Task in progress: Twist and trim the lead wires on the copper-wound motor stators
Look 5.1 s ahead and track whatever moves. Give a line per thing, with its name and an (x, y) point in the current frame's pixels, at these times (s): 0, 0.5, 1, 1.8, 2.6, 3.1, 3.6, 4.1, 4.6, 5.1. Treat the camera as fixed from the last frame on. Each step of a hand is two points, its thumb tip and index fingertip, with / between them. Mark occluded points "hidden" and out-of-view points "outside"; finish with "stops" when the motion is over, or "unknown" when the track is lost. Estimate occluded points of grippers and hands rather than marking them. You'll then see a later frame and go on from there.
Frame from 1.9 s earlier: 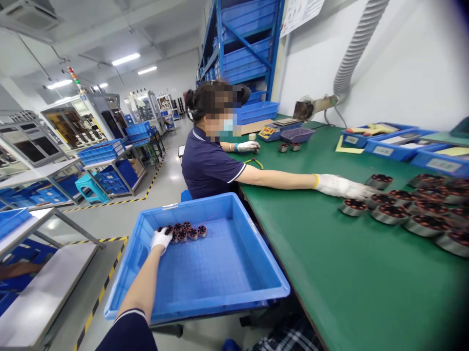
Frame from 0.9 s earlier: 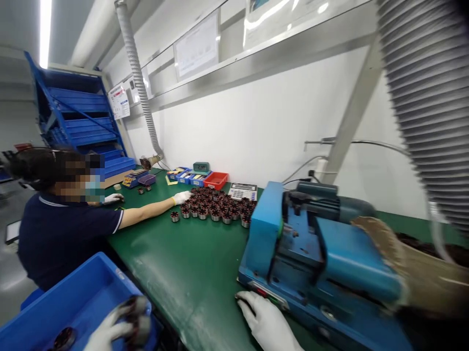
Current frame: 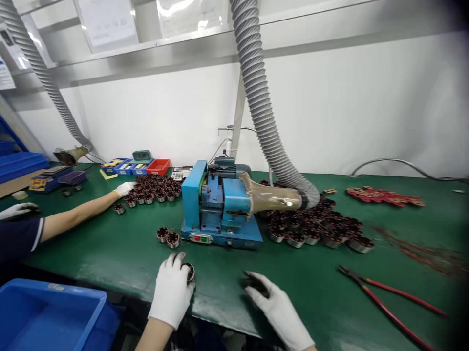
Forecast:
copper-wound motor stator: (188, 273) (236, 280) (234, 282) (233, 286) (233, 286) (229, 288) (236, 287) (244, 287) (244, 288) (234, 285)
left hand: (190, 281)/(191, 273) (237, 290)/(240, 284) (219, 273)/(217, 251) (238, 297)/(229, 265) (235, 297)/(231, 270) (233, 298)/(227, 270) (261, 319)/(254, 256) (239, 290)/(247, 285) (237, 288)/(246, 286) (239, 297)/(237, 271)
right hand: (248, 287)/(244, 274) (241, 299)/(245, 255) (242, 285)/(258, 252) (281, 247)/(281, 245) (257, 289)/(252, 295) (249, 258)/(247, 264) (243, 293)/(233, 276) (247, 280)/(252, 291) (252, 291)/(243, 283) (252, 285)/(240, 279)

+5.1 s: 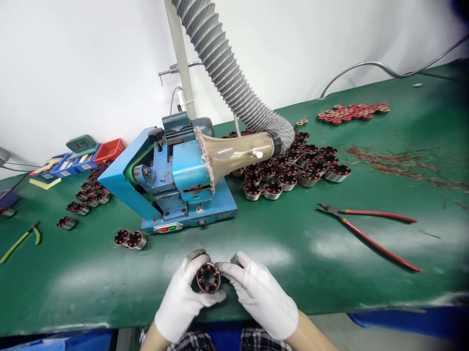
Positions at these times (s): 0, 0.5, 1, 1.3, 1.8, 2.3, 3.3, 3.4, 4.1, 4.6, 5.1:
copper-wound motor stator: (208, 278) (204, 293) (210, 288) (207, 301) (204, 277) (192, 273) (208, 276) (209, 276) (208, 278) (208, 278) (205, 286)
left hand: (216, 289)/(209, 259) (214, 303)/(210, 274) (215, 293)/(211, 264) (213, 304)/(206, 270) (200, 282)/(206, 262) (201, 280)/(194, 258) (211, 288)/(202, 254) (212, 289)/(201, 252) (217, 291)/(209, 265) (218, 290)/(209, 272) (215, 304)/(213, 271)
right hand: (228, 271)/(214, 267) (224, 273)/(222, 284) (230, 276)/(221, 277) (223, 276)/(225, 288) (212, 264)/(212, 278) (245, 243)/(238, 247) (231, 234)/(230, 233) (227, 246)/(227, 240) (216, 266)/(213, 257) (227, 247)/(224, 250) (224, 287)/(214, 281)

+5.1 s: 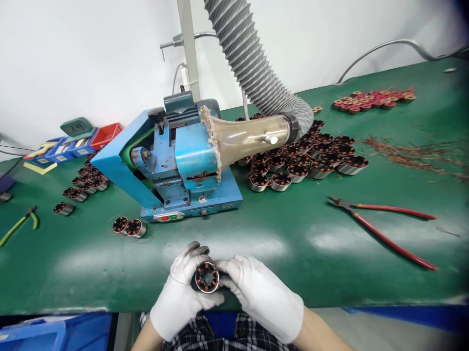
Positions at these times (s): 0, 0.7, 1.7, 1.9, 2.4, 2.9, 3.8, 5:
copper-wound motor stator: (206, 277) (206, 284) (212, 284) (213, 283) (207, 265) (206, 263) (206, 269) (207, 273)
left hand: (215, 294)/(214, 262) (207, 289)/(207, 263) (223, 308)/(209, 266) (207, 299)/(211, 284) (206, 276)/(205, 263) (211, 271)/(205, 249) (214, 281)/(213, 254) (208, 280)/(207, 254)
right hand: (225, 278)/(215, 272) (232, 268)/(226, 278) (232, 263)/(224, 250) (228, 266)/(225, 276) (230, 261)/(224, 268) (227, 267)/(224, 271) (227, 259)/(230, 275) (229, 261)/(224, 271)

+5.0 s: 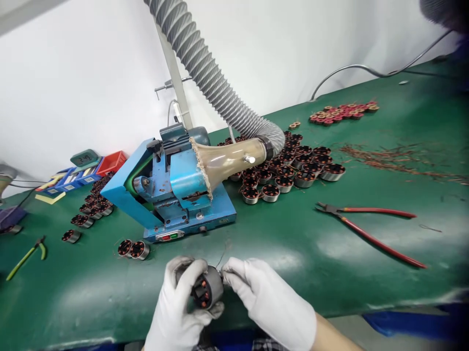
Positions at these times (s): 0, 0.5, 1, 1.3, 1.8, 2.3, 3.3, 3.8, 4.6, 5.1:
copper-wound motor stator: (207, 288) (206, 296) (204, 291) (201, 294) (198, 286) hidden hidden hidden (238, 298) (240, 298)
red-handled cutting pliers: (364, 223) (364, 223) (364, 223) (364, 223) (364, 223) (364, 223) (356, 221) (331, 258) (277, 338) (275, 333)
left hand: (209, 296)/(206, 268) (208, 305)/(202, 272) (208, 299)/(206, 284) (198, 293)/(195, 269) (210, 295)/(200, 274) (233, 328)/(191, 273) (216, 287)/(219, 265) (227, 282)/(231, 282) (239, 299)/(241, 302) (239, 299)/(240, 303)
right hand: (227, 275)/(223, 286) (222, 280)/(232, 301) (229, 280)/(224, 287) (213, 277)/(215, 297) (244, 263)/(241, 270) (198, 282)/(191, 283) (329, 222)/(340, 208) unknown

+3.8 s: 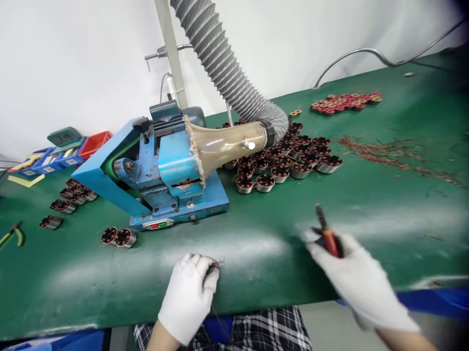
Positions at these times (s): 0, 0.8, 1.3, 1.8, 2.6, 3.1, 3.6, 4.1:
copper-wound motor stator: hidden (225, 286) (226, 286) (225, 285) (195, 270) (214, 270) (222, 275) (222, 277)
red-handled cutting pliers: (317, 246) (260, 321) (258, 316) (256, 312) (261, 314) (265, 316) (256, 313) (256, 308)
left hand: (214, 270)/(218, 270) (225, 287)/(227, 289) (225, 287)/(226, 290) (224, 285)/(224, 291) (200, 324)/(193, 278) (216, 277)/(222, 271) (219, 278)/(226, 276) (214, 278)/(222, 274)

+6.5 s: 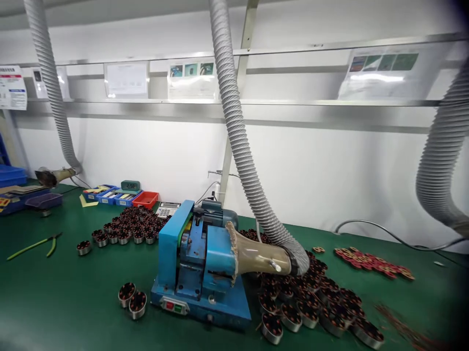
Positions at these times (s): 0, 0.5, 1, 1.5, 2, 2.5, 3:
copper-wound motor stator: (138, 304) (138, 304) (164, 340) outside outside outside outside

